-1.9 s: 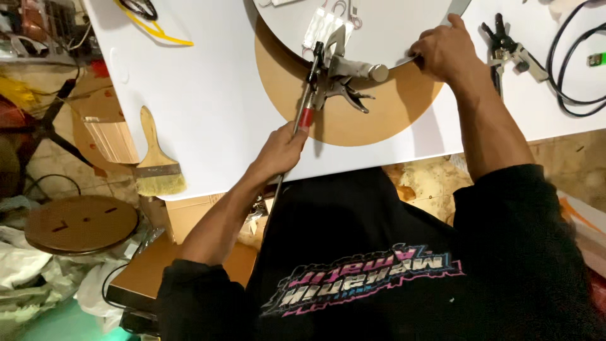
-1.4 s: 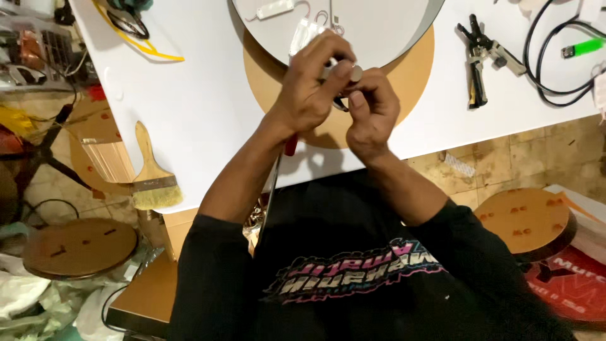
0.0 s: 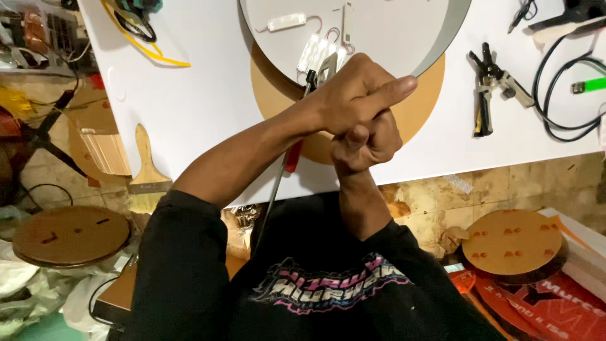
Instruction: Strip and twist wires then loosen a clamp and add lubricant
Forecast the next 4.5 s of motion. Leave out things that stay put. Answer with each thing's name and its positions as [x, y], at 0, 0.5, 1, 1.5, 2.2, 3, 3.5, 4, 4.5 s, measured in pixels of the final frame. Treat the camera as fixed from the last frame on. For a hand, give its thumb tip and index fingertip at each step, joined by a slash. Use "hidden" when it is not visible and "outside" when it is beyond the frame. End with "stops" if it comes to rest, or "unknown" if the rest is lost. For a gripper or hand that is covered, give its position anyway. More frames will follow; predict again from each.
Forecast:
steel locking C-clamp pliers: [331, 83] [318, 88] [308, 84] [317, 59] [332, 91] [390, 57] [443, 43] [491, 73] [488, 58]
left hand: [415, 85]/[360, 110] [418, 86]/[363, 99] [427, 64]/[368, 83] [441, 68]/[380, 100] [450, 70]/[392, 84] [298, 88]/[297, 82] [288, 90]/[294, 86] [298, 89]/[292, 89] [291, 82]/[291, 73]
right hand: [364, 130]/[357, 132] [328, 171]/[328, 160] [288, 209]/[313, 185] [313, 186]/[367, 132] [337, 124]/[316, 128] [362, 127]/[437, 44] [399, 129]/[490, 33] [484, 155]/[564, 45] [442, 119]/[493, 30]

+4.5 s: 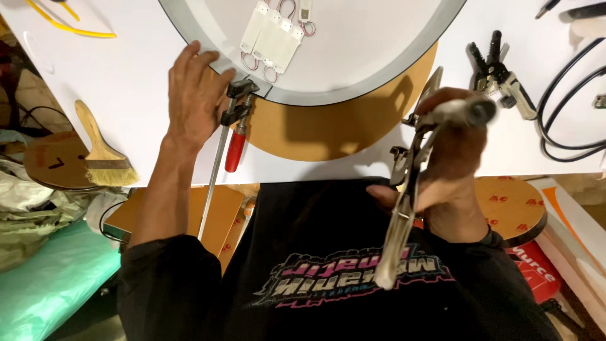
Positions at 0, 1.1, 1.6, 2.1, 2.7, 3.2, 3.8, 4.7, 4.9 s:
steel locking C-clamp pliers: [426, 142] [247, 230] outside [119, 115] [124, 105] [135, 99] stops
left hand: [229, 83]/[229, 72] [203, 322]/[183, 286] outside [180, 57]/[157, 30] [190, 34]/[158, 20] [238, 94]/[236, 85] [258, 93]/[243, 89] [233, 105]/[231, 112] [233, 104]/[232, 110]
right hand: [377, 179]/[449, 98] [252, 229]/[252, 180] [215, 199]/[213, 150] [280, 160]/[294, 125] [308, 137]/[324, 108] [314, 127]/[325, 102] [241, 175]/[251, 139] [239, 129]/[238, 133] [232, 125]/[235, 132]

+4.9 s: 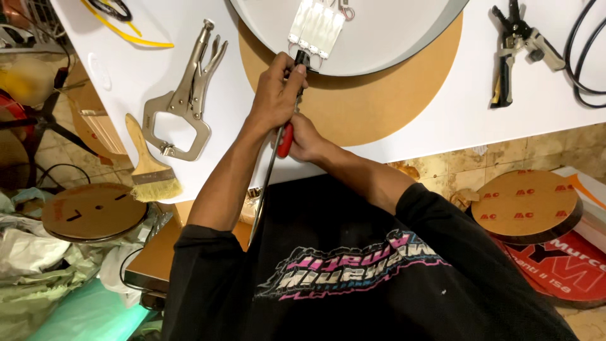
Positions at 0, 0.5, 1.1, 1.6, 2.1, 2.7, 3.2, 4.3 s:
red-handled bar clamp: [281, 131] [282, 129] [282, 131] [287, 122] [300, 111] [300, 96] [291, 127] [295, 134]
small white squeeze bottle with nozzle: outside outside outside outside outside outside [399, 50] [410, 51]
left hand: [301, 66]/[297, 77] [302, 66]/[297, 77] [303, 67]/[296, 78] [299, 65]/[294, 64] [308, 63]/[298, 59] [308, 55]/[302, 48] [284, 79]/[285, 73] [310, 80]/[291, 89]
right hand: [279, 116]/[282, 122] [283, 114]/[289, 120] [282, 110]/[278, 113] [301, 117]/[301, 108] outside outside [392, 59]/[395, 41] [401, 64]/[408, 44]

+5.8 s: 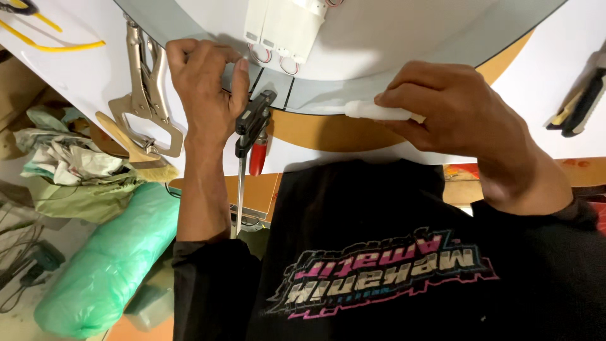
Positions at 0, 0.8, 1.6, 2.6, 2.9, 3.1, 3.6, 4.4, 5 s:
red-handled bar clamp: [252, 147] [252, 147] [252, 147] [252, 147] [252, 147] [252, 147] [252, 147] [248, 130] [237, 140]
small white squeeze bottle with nozzle: [381, 112] [379, 111] [378, 110] [375, 106] [387, 98] [409, 82] [418, 73] [434, 34] [426, 78]
left hand: [241, 56]/[241, 61] [234, 59]/[228, 53] [235, 64]/[240, 57] [232, 62]/[240, 53] [233, 64]/[235, 56] [229, 71]/[213, 62] [265, 101]/[236, 85] [261, 93]/[270, 101] [213, 102]/[247, 120]
right hand: [384, 110]/[383, 101] [375, 117]/[383, 104] [371, 115]/[382, 105] [369, 112]/[377, 101] [380, 103]/[390, 89] [399, 93]/[414, 72] [410, 85]/[416, 52] [408, 38]/[428, 23] [402, 73]/[415, 68]

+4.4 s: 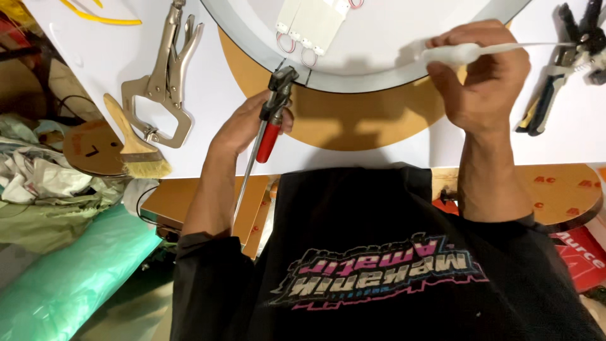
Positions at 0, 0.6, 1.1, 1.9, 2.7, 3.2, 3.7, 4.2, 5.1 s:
red-handled bar clamp: [264, 133] [253, 142] [262, 137] [242, 140] [219, 142] [214, 139] [238, 146] [231, 143] [229, 144]
small white squeeze bottle with nozzle: [452, 54] [437, 96] [502, 76] [534, 50] hidden hidden hidden [526, 53] [526, 53]
left hand: [282, 101]/[290, 109] [236, 106]/[267, 126] [225, 102]/[256, 115] [250, 107]/[258, 128] [254, 109]/[266, 124] [254, 107]/[265, 95] [267, 108]/[268, 111] [258, 104]/[265, 125] [258, 124]/[263, 133]
right hand: [428, 57]/[449, 44] [422, 91]/[436, 87] [487, 71]/[495, 76] [521, 60]/[536, 66] [227, 167]/[234, 152] [221, 137]/[229, 132] [235, 145]/[241, 139] [243, 148]/[245, 138] [249, 149]/[250, 138]

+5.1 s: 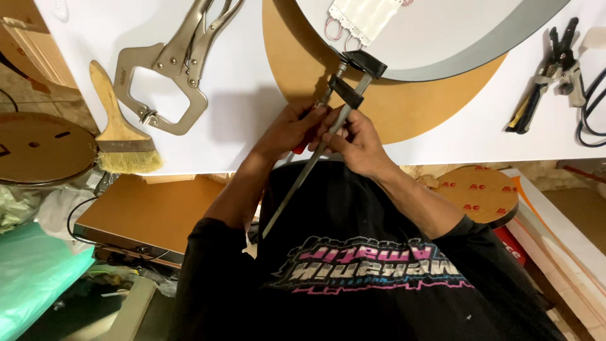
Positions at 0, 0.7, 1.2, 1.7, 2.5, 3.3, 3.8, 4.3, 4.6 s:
red-handled bar clamp: [324, 133] [318, 132] [317, 132] [317, 128] [319, 127] [321, 110] [302, 119] [310, 125] [332, 122]
small white squeeze bottle with nozzle: [596, 41] [596, 41] [596, 41] [596, 41] [596, 41] [596, 41] [596, 41] [586, 23] [484, 41]
left hand: [323, 108]/[328, 118] [321, 109]/[319, 109] [314, 139]/[324, 108] [316, 148]/[324, 129] [323, 134]/[313, 142] [331, 132]/[326, 123] [320, 114]/[318, 115] [321, 120]/[320, 115] [336, 117]/[334, 119]
right hand: [320, 135]/[323, 124] [318, 135]/[320, 124] [317, 135]/[319, 124] [313, 135]/[315, 124] [310, 139]/[316, 126] [314, 135]/[317, 117] [591, 52]/outside [578, 24]/[583, 32] [465, 56]/[468, 35]

